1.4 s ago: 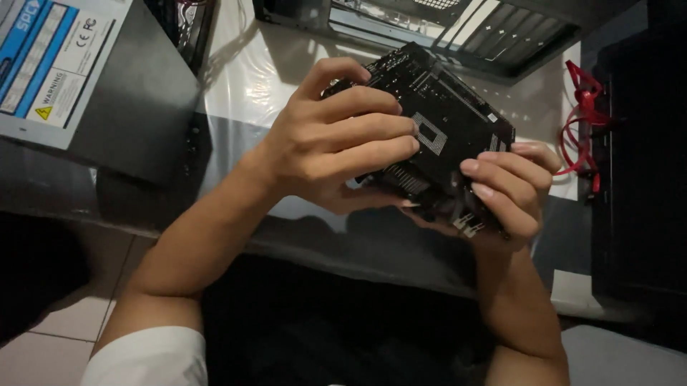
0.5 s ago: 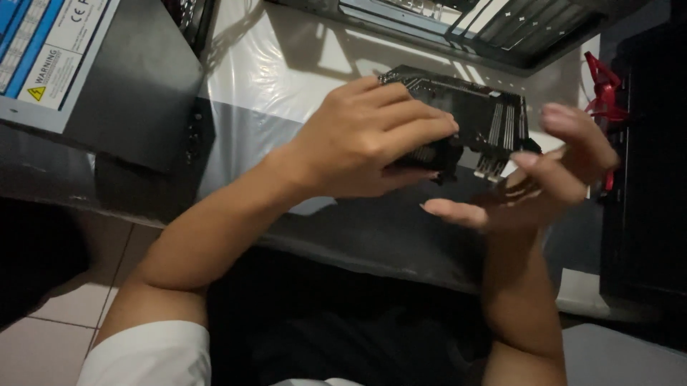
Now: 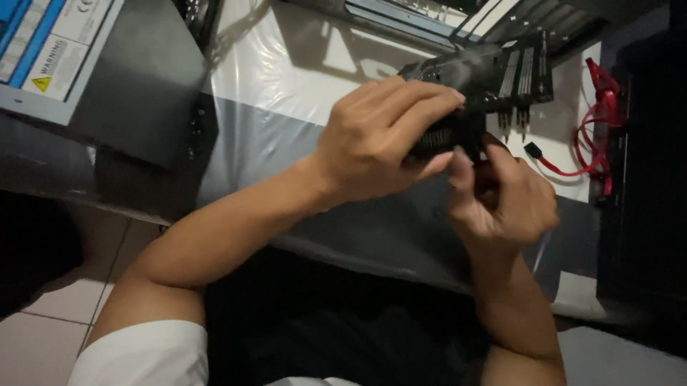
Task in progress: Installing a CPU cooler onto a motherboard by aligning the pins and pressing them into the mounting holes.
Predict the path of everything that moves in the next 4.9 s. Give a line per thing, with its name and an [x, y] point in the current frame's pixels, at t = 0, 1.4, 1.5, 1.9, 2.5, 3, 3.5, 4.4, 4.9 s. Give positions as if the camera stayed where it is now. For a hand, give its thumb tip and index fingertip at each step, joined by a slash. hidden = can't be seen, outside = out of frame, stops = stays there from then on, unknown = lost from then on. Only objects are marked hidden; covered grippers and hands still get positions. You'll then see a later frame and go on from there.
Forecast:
black motherboard with CPU cooler: [468, 96] [475, 96] [485, 93] [489, 86] [490, 86] [489, 86] [486, 87] [489, 88] [479, 91]
left hand: [462, 146]/[456, 97] [444, 169]/[474, 85] [438, 133]/[474, 86] [446, 123]/[477, 81] [447, 118]/[476, 77] [447, 115]/[483, 78] [449, 116]/[483, 77] [446, 117]/[487, 81] [454, 159]/[470, 83]
right hand: [461, 154]/[487, 146] [478, 142]/[498, 141] [495, 135]/[510, 140] [500, 131]/[512, 130] [502, 134]/[519, 129] [501, 131]/[513, 123] [496, 132]/[511, 122] [496, 136]/[510, 116] [481, 142]/[504, 138]

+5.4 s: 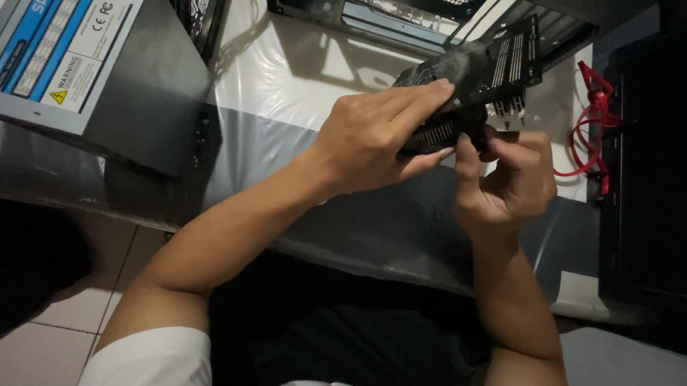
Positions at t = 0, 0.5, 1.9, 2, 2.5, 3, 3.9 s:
black motherboard with CPU cooler: [464, 88] [464, 94] [442, 104] [445, 101] [436, 98] [433, 100] [438, 104]
left hand: [444, 148]/[448, 88] [448, 149]/[449, 90] [406, 44]/[362, 91] [405, 48]/[394, 48] [402, 50]/[406, 43] [399, 51]/[406, 51] [402, 60]/[393, 44]
right hand: [467, 141]/[488, 149] [461, 147]/[489, 145] [533, 81]/[548, 65] [537, 79]/[549, 66] [538, 78]/[522, 91] [537, 81]/[524, 88] [540, 83]/[532, 95]

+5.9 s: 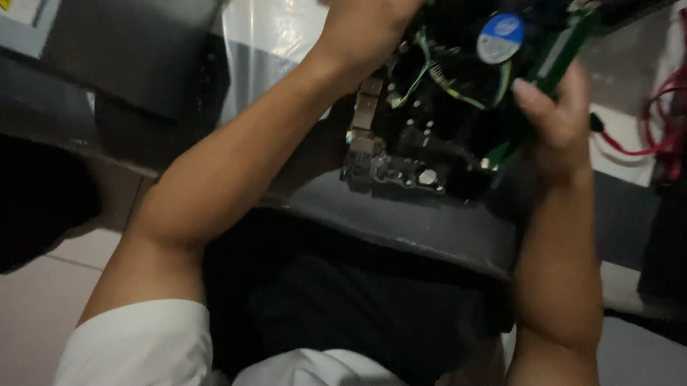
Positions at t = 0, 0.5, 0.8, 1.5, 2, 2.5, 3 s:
black motherboard with CPU cooler: [456, 80] [448, 92] [450, 97] [447, 91] [444, 70] stops
left hand: outside/[408, 9] [414, 31]/[394, 45] [340, 73]/[328, 82] [368, 49]/[348, 67] outside/[383, 15] outside outside
right hand: [521, 87]/[528, 43] [506, 102]/[528, 29] [538, 81]/[564, 24] [533, 92]/[558, 89] [409, 100]/[425, 92] [418, 105]/[419, 99] [442, 103]/[443, 100]

